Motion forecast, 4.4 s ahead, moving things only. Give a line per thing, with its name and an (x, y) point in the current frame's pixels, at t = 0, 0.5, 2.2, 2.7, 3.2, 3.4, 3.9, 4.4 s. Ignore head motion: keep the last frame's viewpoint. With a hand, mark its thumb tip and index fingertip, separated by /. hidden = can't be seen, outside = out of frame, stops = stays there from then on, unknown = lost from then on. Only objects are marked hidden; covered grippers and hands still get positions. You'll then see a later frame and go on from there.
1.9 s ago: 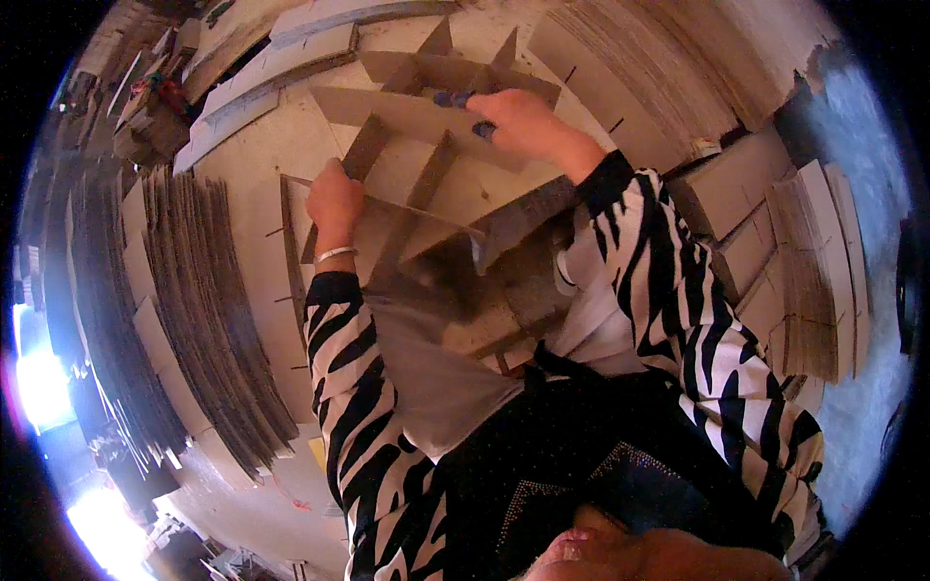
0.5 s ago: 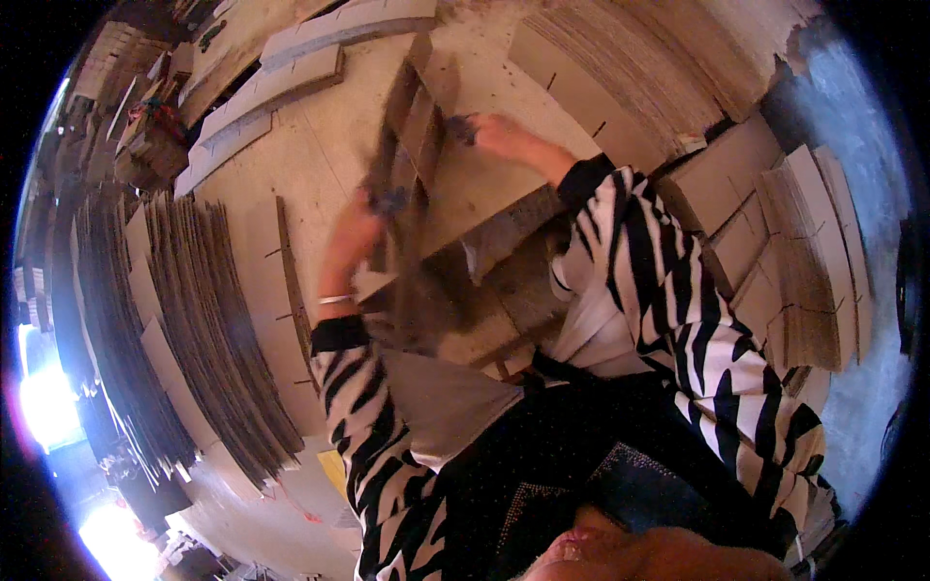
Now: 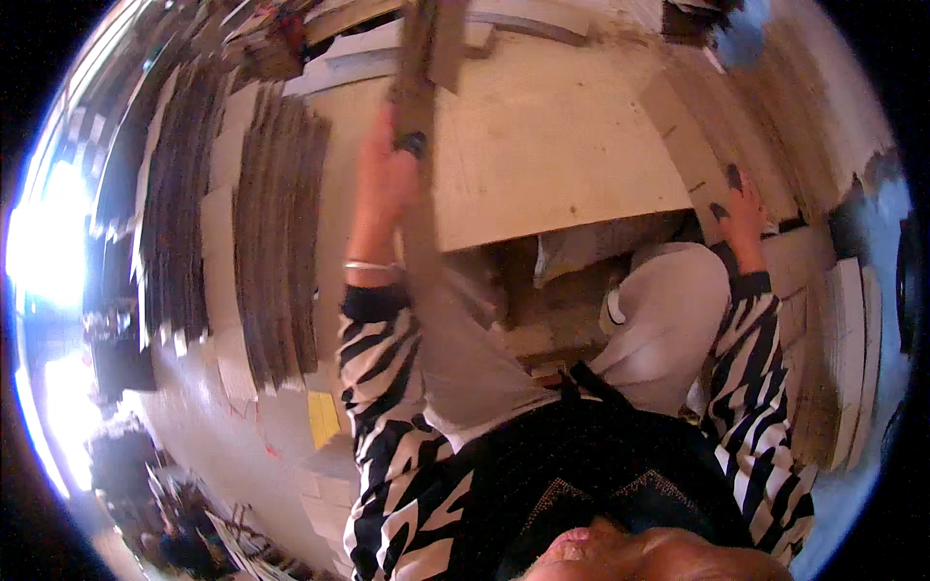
cardboard divider grid: (417, 116) (221, 214) hidden hidden hidden hidden hidden hidden
short slotted cardboard strip: (690, 138) (687, 142) (488, 154) (476, 150) (474, 157) (466, 147) (476, 149) (546, 129)
long slotted cardboard strip: hidden (344, 255) (493, 209) (492, 220) (496, 215) (491, 208) (489, 213) (501, 198)
long slotted cardboard strip: hidden hidden (338, 251) (358, 193) (425, 211) (435, 210) (431, 184) (468, 173)
left hand: (392, 146)/(387, 99) (230, 288)/(219, 255) (449, 197)/(435, 188) (364, 222)/(357, 212) (407, 193)/(417, 185) (420, 190)/(429, 183) (425, 171)/(428, 168) (382, 268)/(382, 254)
right hand: (722, 201)/(730, 171) (720, 172)/(722, 155) (560, 196)/(543, 175) (555, 192)/(539, 177) (548, 190)/(534, 182) (554, 184)/(535, 171) (556, 188)/(537, 177) (655, 155)/(666, 133)

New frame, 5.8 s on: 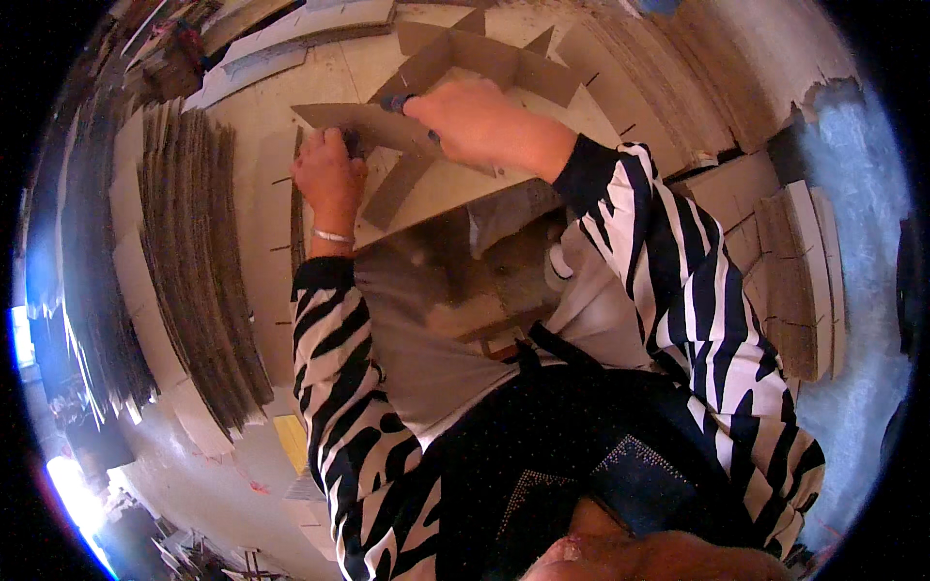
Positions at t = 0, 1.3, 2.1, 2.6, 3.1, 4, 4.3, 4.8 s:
short slotted cardboard strip: (487, 55) (488, 50) (473, 55) (462, 45) (488, 65) (402, 29) hidden hidden
long slotted cardboard strip: (404, 174) (431, 167) (436, 145) (434, 165) (438, 159) hidden hidden hidden
long slotted cardboard strip: (356, 145) (367, 134) (370, 113) (371, 128) (373, 126) (370, 156) (110, 154) (135, 250)
short slotted cardboard strip: (385, 128) (398, 145) (396, 168) (397, 190) (399, 178) hidden hidden hidden
short slotted cardboard strip: hidden (624, 96) (618, 96) (457, 78) (449, 99) hidden hidden hidden
short slotted cardboard strip: hidden hidden hidden hidden hidden (588, 74) (629, 99) (511, 58)
left hand: (350, 153)/(340, 137) (347, 167)/(341, 159) (350, 139)/(343, 125) (352, 143)/(348, 139) (357, 146)/(348, 142) (359, 143)/(352, 91) (136, 232)/(117, 172) (160, 330)/(147, 299)
right hand: (446, 130)/(421, 115) (487, 187)/(467, 172) (665, 98)/(669, 77) (524, 103)/(520, 80) (517, 138)/(504, 123) (611, 124)/(626, 85) (687, 140)/(693, 126) (594, 97)/(591, 79)

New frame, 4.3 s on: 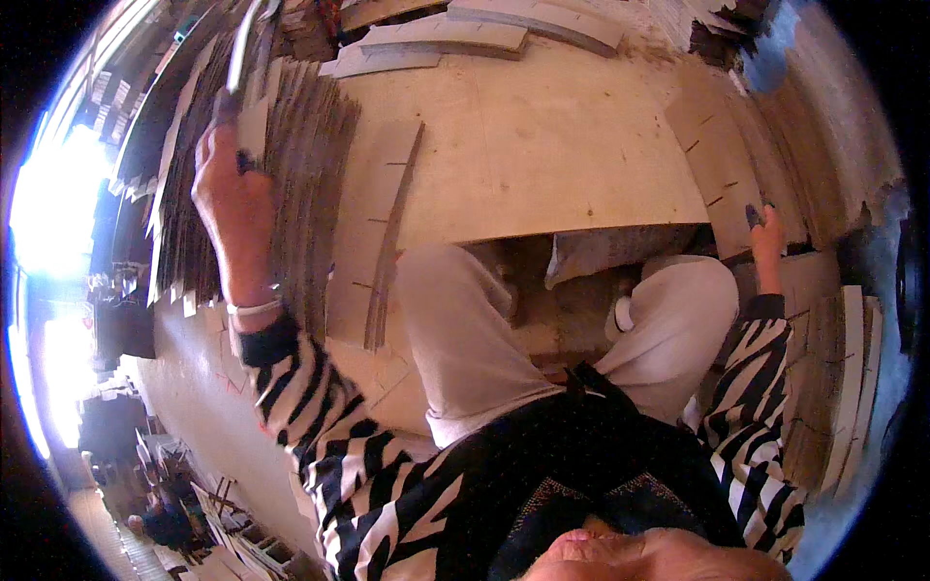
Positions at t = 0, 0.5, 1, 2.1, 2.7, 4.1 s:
long slotted cardboard strip: (235, 87) (222, 184) hidden hidden hidden hidden
short slotted cardboard strip: (712, 167) (613, 107) (550, 127) (457, 151) (488, 144) (572, 142)
long slotted cardboard strip: (371, 232) (371, 232) (359, 230) (485, 204) (516, 203) (550, 197)
long slotted cardboard strip: hidden hidden hidden (320, 255) (372, 196) (479, 189)
left hand: (238, 167)/(234, 107) (223, 264)/(219, 232) (382, 223)/(368, 207) (460, 202)/(465, 204) (385, 210)/(382, 199) (385, 260)/(391, 243)
right hand: (758, 218)/(765, 205) (681, 159)/(681, 141) (613, 182)/(602, 168) (530, 185)/(521, 176) (573, 199)/(559, 183) (700, 180)/(709, 158)

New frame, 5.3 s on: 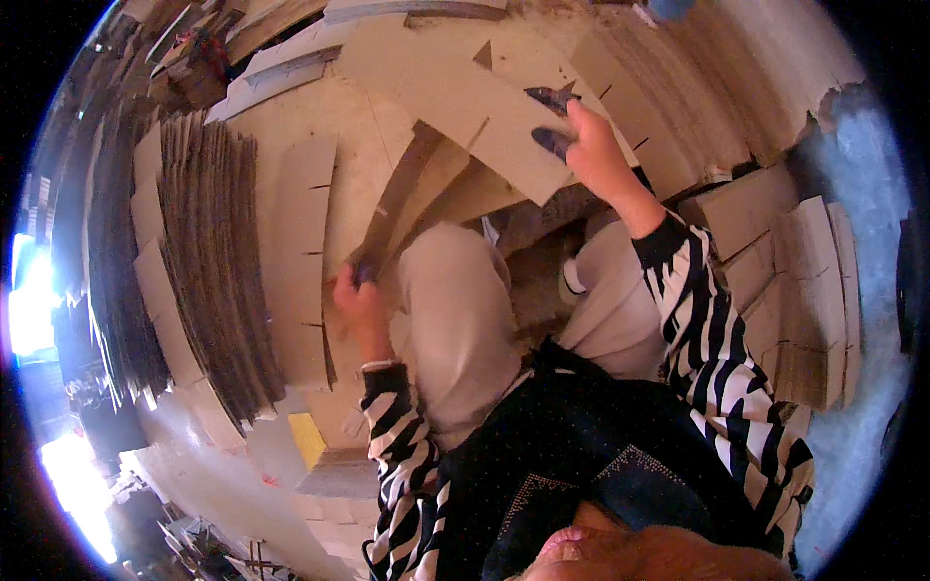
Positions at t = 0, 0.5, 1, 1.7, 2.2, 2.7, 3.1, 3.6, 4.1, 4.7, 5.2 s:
short slotted cardboard strip: hidden (526, 76) (540, 71) (517, 62) (536, 71) (533, 71) (531, 76) hidden hidden hidden (491, 68)
long slotted cardboard strip: (450, 196) (439, 192) (463, 177) (443, 183) (459, 196) (473, 171) (485, 155) (472, 167) (456, 185) (465, 176) (467, 168)
long slotted cardboard strip: (389, 211) (413, 184) (415, 145) (390, 154) (402, 161) (410, 133) (427, 122) (407, 134) (399, 143) stops
short slotted cardboard strip: (458, 109) (429, 130) (433, 134) (418, 143) (436, 153) (449, 171) (442, 174) (431, 189) (427, 191) (432, 182) (427, 191)
short slotted cardboard strip: hidden hidden hidden hidden hidden hidden (631, 109) (500, 78) (481, 97) (465, 115) (467, 128)
short slotted cardboard strip: hidden hidden hidden hidden hidden hidden hidden (550, 47) (519, 66) (512, 75) (503, 61)
left hand: (367, 275)/(362, 255) (396, 196)/(395, 178) (402, 166)/(398, 146) (375, 174)/(366, 161) (383, 180)/(382, 172) (370, 143)/(367, 122) (400, 142)/(394, 138) (389, 152)/(389, 136) (388, 151)/(386, 141) (394, 150)/(389, 144) (392, 189)/(385, 175)
right hand: (542, 131)/(543, 106) (498, 149)/(494, 120) (501, 167)/(488, 156) (507, 192)/(490, 180) (530, 206)/(510, 193) (529, 183)/(518, 159) (680, 152)/(686, 136) (587, 83)/(589, 79) (554, 120)/(553, 104) (538, 159)/(524, 148) (560, 107)/(569, 98)

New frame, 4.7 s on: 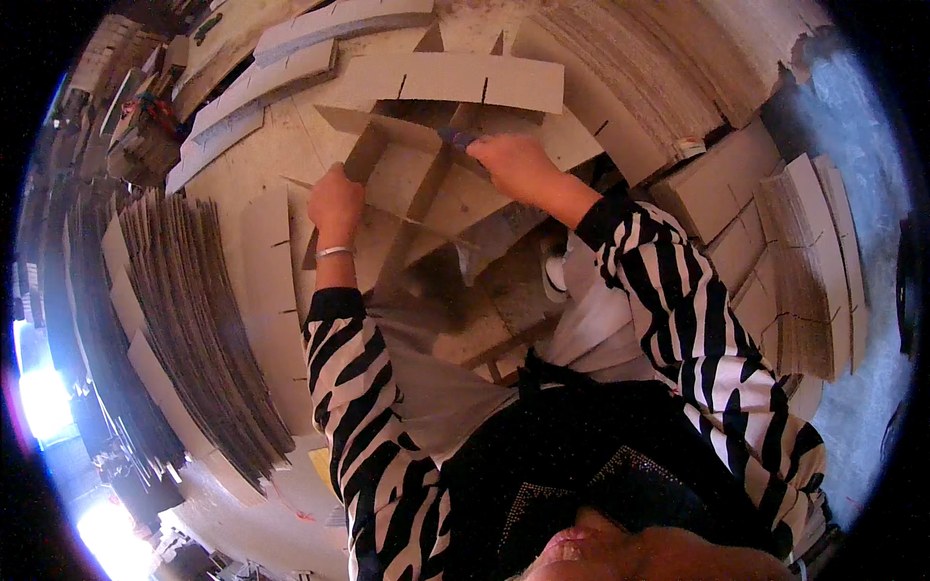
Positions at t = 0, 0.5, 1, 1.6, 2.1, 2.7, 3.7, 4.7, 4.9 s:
short slotted cardboard strip: hidden (426, 80) (406, 111) hidden hidden hidden hidden hidden hidden
long slotted cardboard strip: (356, 171) (353, 178) (407, 223) (148, 344) hidden hidden hidden hidden hidden
short slotted cardboard strip: (450, 81) (440, 67) (447, 53) (408, 130) (395, 131) (303, 191) (358, 179) (316, 197) (322, 195)
long slotted cardboard strip: hidden hidden hidden (279, 318) (283, 306) (365, 234) (405, 232) (384, 240) (386, 240)
long slotted cardboard strip: hidden hidden hidden hidden hidden (270, 321) (270, 321) (272, 301) (265, 295)
left hand: (348, 184)/(342, 179) (354, 225)/(345, 211) (390, 201)/(384, 159) (192, 402)/(177, 382) (298, 291)/(277, 281) (350, 236)/(358, 227) (395, 224)/(404, 217) (302, 258)/(289, 251) (293, 284)/(279, 279)
right hand: (495, 165)/(478, 157) (510, 103)/(519, 91) (497, 60)/(477, 60) (477, 135)/(468, 119) (478, 156)/(461, 143) (407, 203)/(399, 198) (446, 191)/(423, 183) (416, 202)/(388, 196) (425, 199)/(394, 192)

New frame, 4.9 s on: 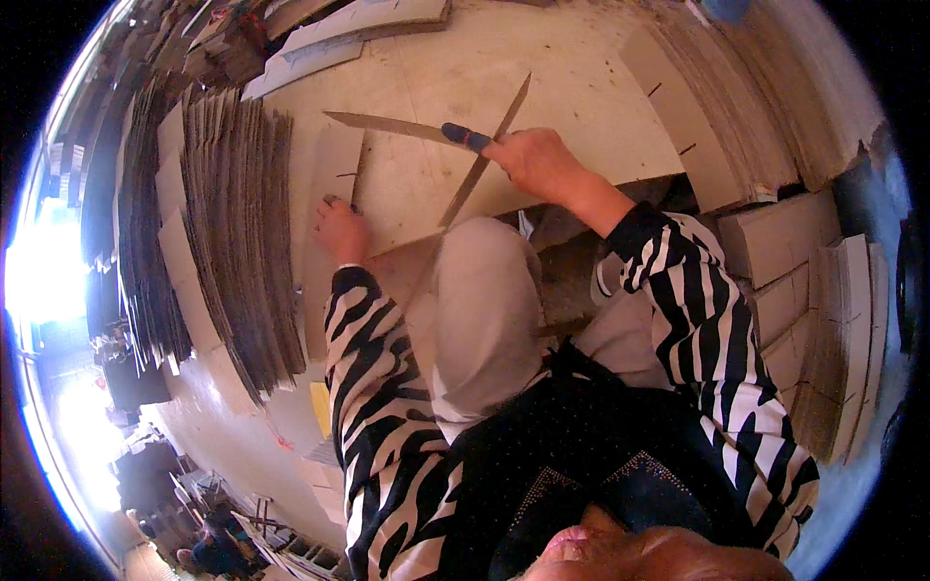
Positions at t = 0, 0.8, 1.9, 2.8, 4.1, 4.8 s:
short slotted cardboard strip: (414, 129) (451, 132) (518, 56) (571, 59) (575, 55) (577, 50)
long slotted cardboard strip: (465, 189) (484, 184) (483, 158) (470, 172) (520, 152) (511, 163)
long slotted cardboard strip: (327, 211) (427, 158) (434, 140) (413, 147) (446, 129) (451, 121)
short slotted cardboard strip: hidden (680, 119) (566, 56) (449, 115) (479, 149) (472, 171)
short slotted cardboard strip: hidden hidden hidden hidden (696, 110) (535, 80)
left hand: (355, 210)/(342, 201) (409, 165)/(410, 152) (390, 177)/(390, 159) (441, 165)/(438, 153) (411, 150)/(402, 139) (430, 134)/(425, 130)
right hand: (512, 161)/(485, 147) (527, 150)/(511, 143) (614, 100)/(620, 79) (518, 133)/(496, 114) (591, 150)/(591, 127) (611, 99)/(609, 82)

